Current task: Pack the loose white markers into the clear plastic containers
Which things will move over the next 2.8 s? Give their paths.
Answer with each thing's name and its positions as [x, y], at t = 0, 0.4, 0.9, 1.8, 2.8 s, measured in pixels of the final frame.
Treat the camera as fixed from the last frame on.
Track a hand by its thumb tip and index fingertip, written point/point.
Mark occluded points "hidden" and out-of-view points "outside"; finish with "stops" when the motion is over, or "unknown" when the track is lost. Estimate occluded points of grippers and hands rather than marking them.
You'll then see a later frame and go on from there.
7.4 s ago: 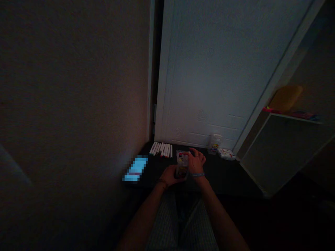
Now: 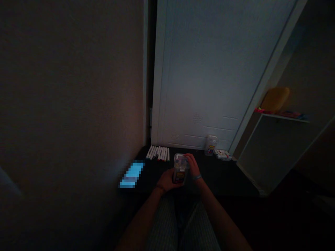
right hand: [188, 157]/[184, 157] [183, 168]/[184, 158] [180, 170]/[184, 157] stops

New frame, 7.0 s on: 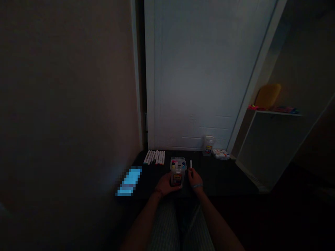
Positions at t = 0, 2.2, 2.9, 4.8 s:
white marker: [191, 167] hidden [197, 171] [181, 166]

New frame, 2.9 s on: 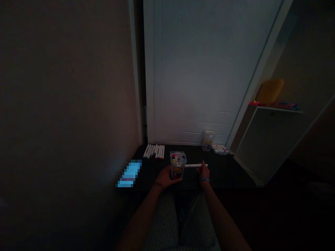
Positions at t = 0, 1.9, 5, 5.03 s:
white marker: [196, 165] [180, 159] hidden hidden
right hand: [204, 161]/[199, 165] [177, 158]/[180, 158] [194, 151]/[187, 154] [194, 151]/[187, 154]

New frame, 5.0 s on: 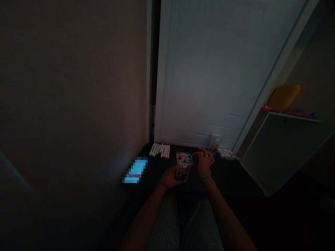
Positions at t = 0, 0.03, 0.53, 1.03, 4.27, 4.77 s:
white marker: [169, 151] [169, 151] [169, 151] [169, 151] hidden [190, 165]
right hand: [201, 153]/[193, 155] [201, 153]/[193, 156] [197, 156]/[188, 158] [195, 158]/[187, 158] unknown

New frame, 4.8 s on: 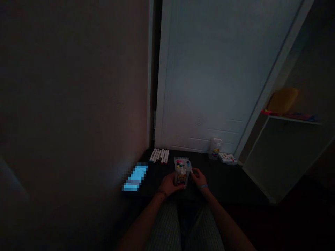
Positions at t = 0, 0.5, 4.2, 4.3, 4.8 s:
white marker: [191, 171] hidden hidden [199, 175] [198, 177]

